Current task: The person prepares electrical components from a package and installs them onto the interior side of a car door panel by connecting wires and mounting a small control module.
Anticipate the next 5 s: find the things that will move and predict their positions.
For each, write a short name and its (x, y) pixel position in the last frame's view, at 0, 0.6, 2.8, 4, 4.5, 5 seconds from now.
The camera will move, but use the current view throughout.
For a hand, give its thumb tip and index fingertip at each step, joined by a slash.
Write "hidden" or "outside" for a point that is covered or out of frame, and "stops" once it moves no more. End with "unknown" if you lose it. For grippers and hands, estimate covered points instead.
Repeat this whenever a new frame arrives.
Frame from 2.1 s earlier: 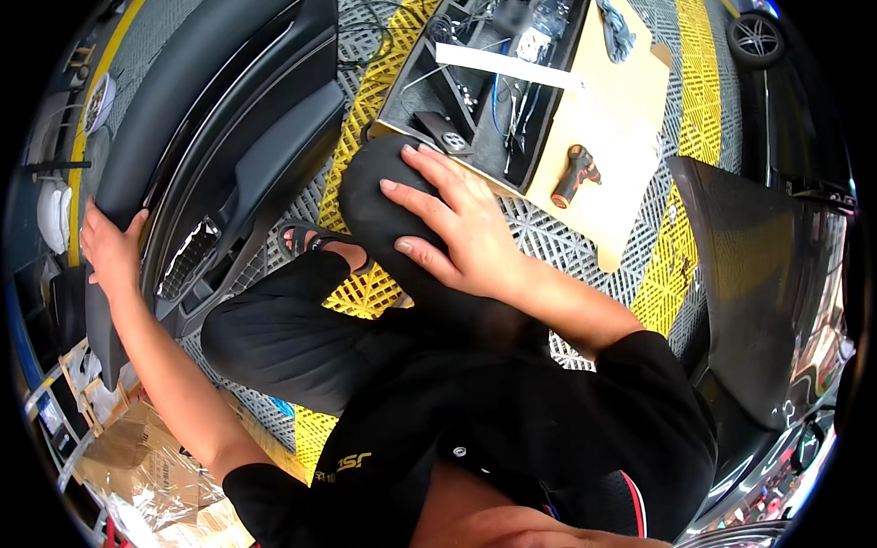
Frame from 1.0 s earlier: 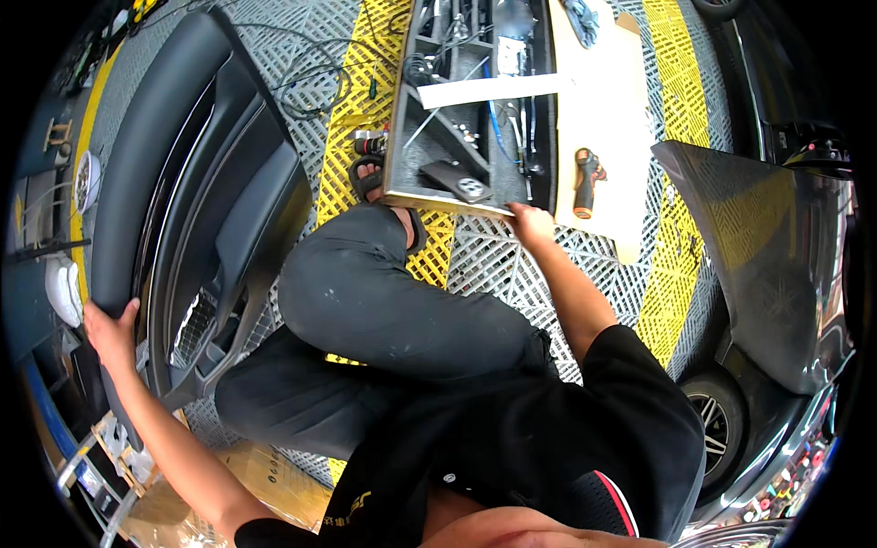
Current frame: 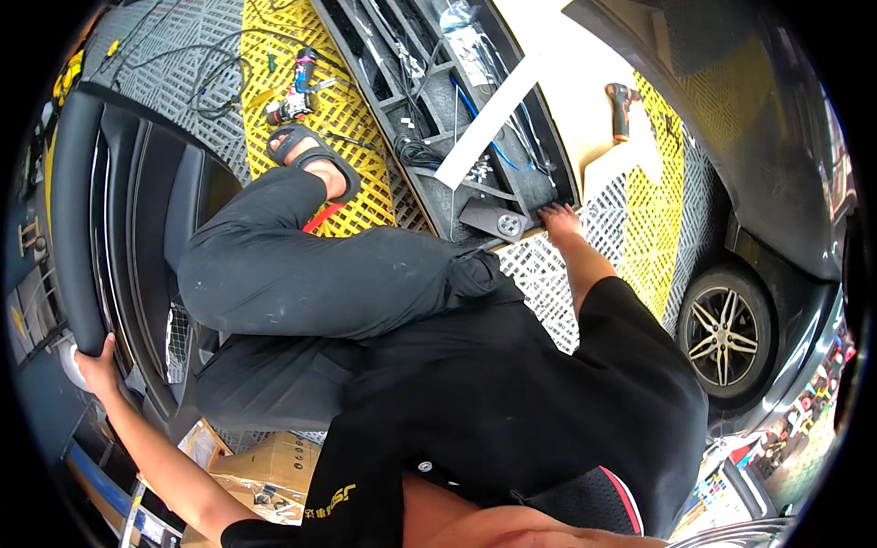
parts box with foam dividers: (459, 110) (473, 152) (493, 159) stops
black car door panel: (134, 240) (128, 239) (121, 242) (141, 253) (199, 274) (199, 274)
clear antistatic bag: (473, 48) (473, 48) (503, 112) (388, 144) (351, 291) (345, 262)
white adhesive pad sheet: hidden hidden hidden hidden (372, 274) (383, 250)
left hand: (107, 337)/(79, 347) (106, 334)/(80, 345) (125, 352)/(93, 371) (167, 389)/(137, 405) (360, 365)/(361, 363) (322, 341)/(316, 337)
right hand: (549, 222)/(540, 211) (592, 278)/(593, 271) (514, 131)/(517, 140) (482, 186)/(461, 183) (399, 379)/(402, 366) (429, 312)/(446, 307)

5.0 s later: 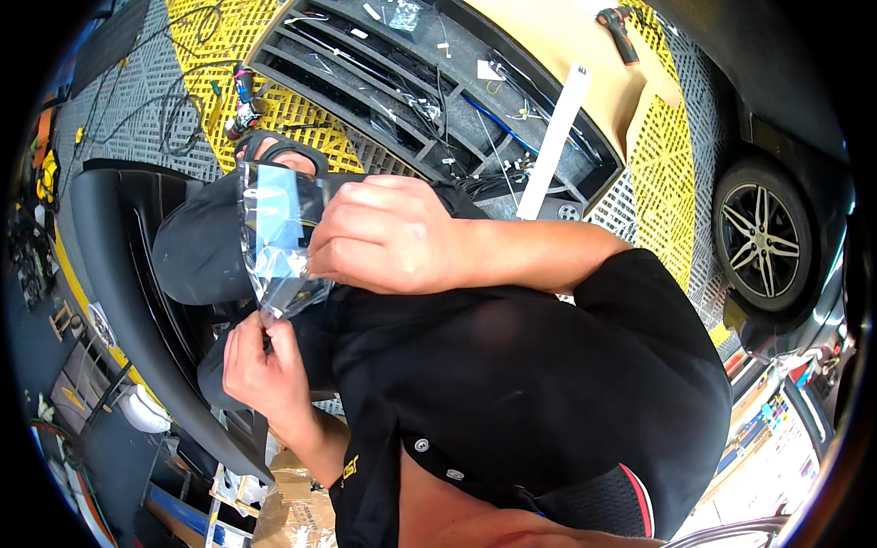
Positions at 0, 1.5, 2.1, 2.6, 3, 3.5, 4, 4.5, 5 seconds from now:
clear antistatic bag: (284, 240) (251, 336) (377, 118) (487, 57) (504, 61) (515, 46) (515, 58) (535, 98) hidden
white adhesive pad sheet: (278, 219) (290, 313) (316, 186) (407, 80) (392, 80) (384, 72) (366, 67) (364, 58) (399, 43)
left hand: (263, 316)/(259, 314) (270, 345)/(255, 283) (282, 197)/(279, 143) (397, 78)/(386, 61) (381, 77)/(374, 64) (369, 71)/(370, 65) (348, 73)/(358, 65) (340, 68)/(363, 58) (346, 62)/(383, 57)
right hand: (327, 264)/(329, 255) (160, 363)/(165, 345) outside (525, 31)/(530, 35) (529, 38)/(535, 41) (523, 13)/(530, 10) (528, 28)/(538, 26) (543, 83)/(554, 78) (418, 22)/(417, 20)

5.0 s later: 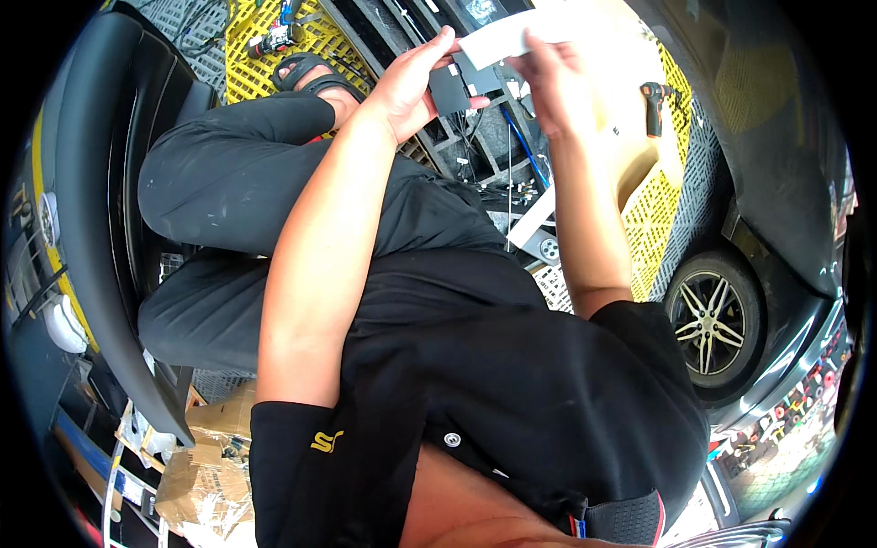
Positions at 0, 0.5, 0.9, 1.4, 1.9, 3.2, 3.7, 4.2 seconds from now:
white adhesive pad sheet: (502, 38) (495, 95) (455, 61) (425, 77) (428, 78) (533, 35) (537, 28) (551, 63)
small black control module: (448, 89) (376, 33) (324, 32) (339, 36) (330, 34) (385, 39) (394, 43) (399, 60)
small black control module: (480, 75) (396, 70) (370, 60) (376, 70) (377, 69) (460, 43) (464, 46) (513, 55)
left hand: (447, 30)/(477, 43) (367, 2)/(390, 12) (333, 7)/(346, 5) (337, 12)/(351, 4) (334, 9)/(346, 3) (374, 13)/(385, 1) (386, 13)/(401, 0) (368, 18)/(411, 24)
right hand: (532, 31)/(525, 27) (506, 42)/(478, 81) (411, 68)/(416, 84) (375, 104)/(393, 80) (379, 99)/(386, 84) (482, 39)/(488, 30) (487, 35)/(492, 25) (527, 61)/(525, 69)

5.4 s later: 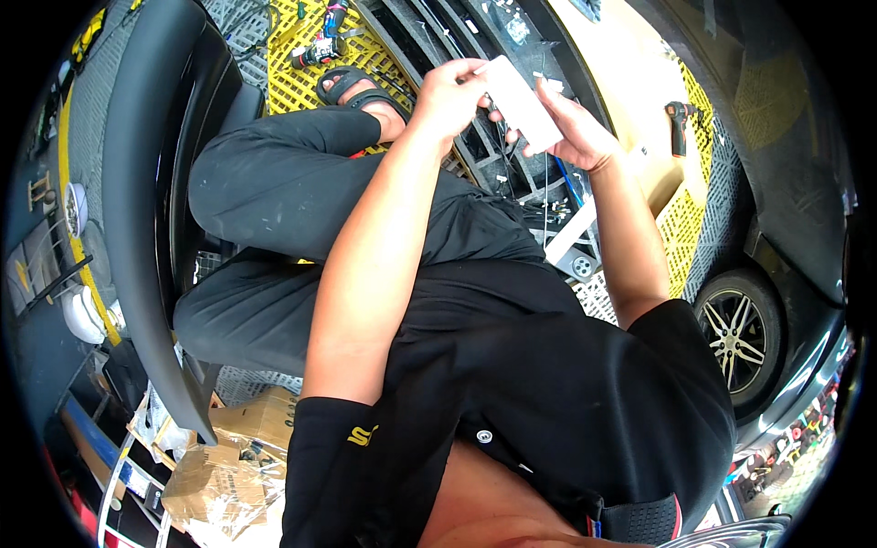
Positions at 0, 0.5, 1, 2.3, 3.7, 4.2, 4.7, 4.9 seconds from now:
white adhesive pad sheet: (522, 104) (514, 84) (520, 91) hidden hidden hidden (571, 129) (571, 129)
small black control module: (486, 103) hidden hidden (477, 78) (487, 78) (489, 81) (448, 79) (446, 81)
left hand: (491, 73)/(490, 66) (468, 46)/(465, 36) (512, 87)/(517, 71) (466, 56)/(491, 41) (466, 48)/(481, 39) (487, 75)/(486, 45) (427, 42)/(452, 58) (418, 37)/(460, 50)
right hand: (540, 81)/(502, 97) (546, 91)/(529, 73) (532, 88)/(535, 65) (554, 60)/(558, 36) (505, 77)/(515, 69) (504, 78)/(519, 70) (441, 85)/(455, 56) (438, 110)/(439, 58)

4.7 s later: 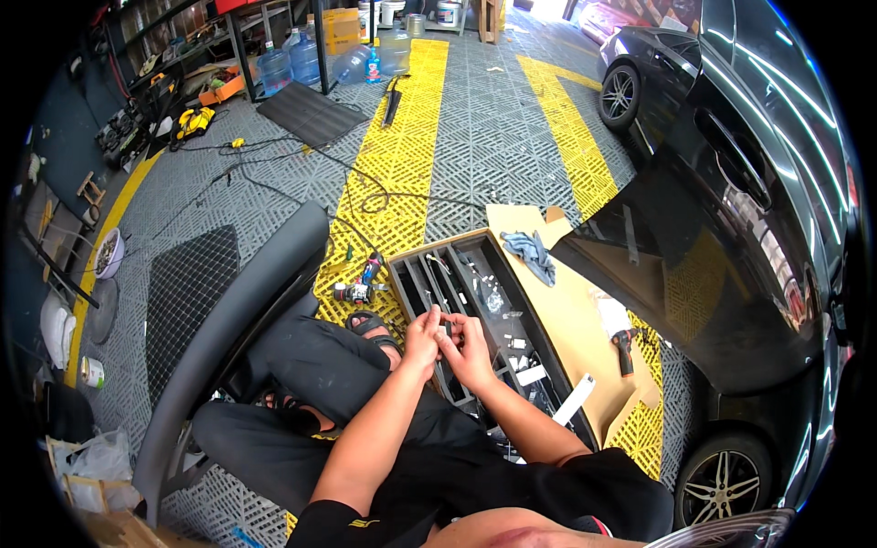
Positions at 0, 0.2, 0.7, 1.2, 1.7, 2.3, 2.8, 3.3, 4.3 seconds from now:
small black control module: (444, 333) (443, 333) (407, 334) (231, 418) (266, 411) (291, 409) (293, 429) (313, 425) hidden
thin black cable with white connectors: (482, 381) (482, 381) (482, 381) (482, 381) (476, 380) (495, 358) (485, 350) (476, 346) (448, 337)
left hand: (435, 307)/(448, 320) (432, 304)/(453, 315) (396, 295)/(401, 314) (207, 386)/(219, 406) (237, 385)/(248, 376) (271, 389)/(282, 382) (277, 410)/(285, 403) (310, 405)/(314, 402) (456, 353)/(458, 343)
right hand: (440, 336)/(450, 318) (436, 350)/(441, 318) (465, 399)/(468, 391) (498, 398)/(503, 395) (472, 385)/(478, 388) (507, 340)/(510, 342) (506, 323)/(507, 326) (506, 315)/(505, 318) (473, 337)/(471, 322)

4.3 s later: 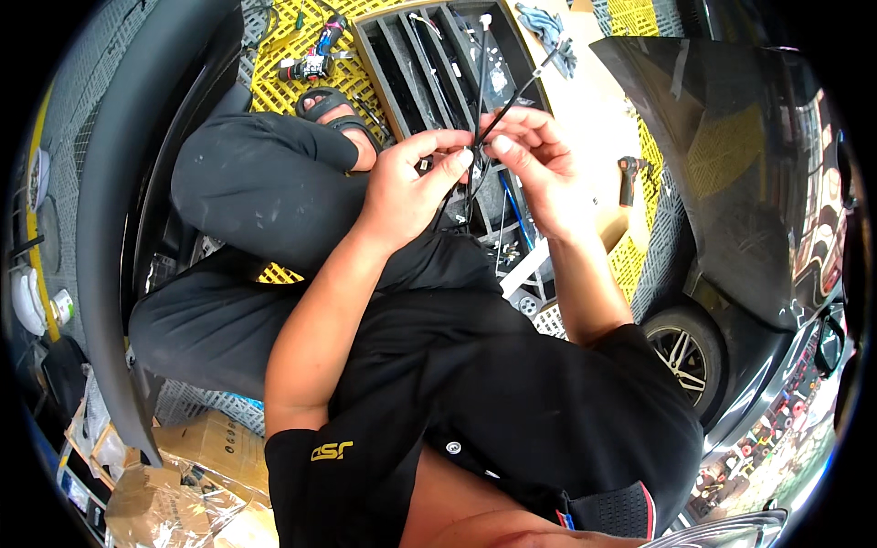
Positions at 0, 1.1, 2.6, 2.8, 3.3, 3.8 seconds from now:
small black control module: hidden hidden (389, 181) (400, 183) (419, 166) hidden
thin black cable with white connectors: (476, 148) (474, 157) (459, 171) (460, 171) (449, 157) (476, 164)
left hand: (468, 160)/(472, 143) (469, 168)/(468, 153) (322, 109)/(405, 112) (363, 108)/(432, 113) (458, 155)/(459, 141) (432, 130)/(461, 120)
right hand: (502, 141)/(502, 116) (512, 140)/(503, 130) (512, 136)/(516, 126) (511, 138)/(512, 127) (493, 141)/(495, 131) (484, 129)/(483, 121)

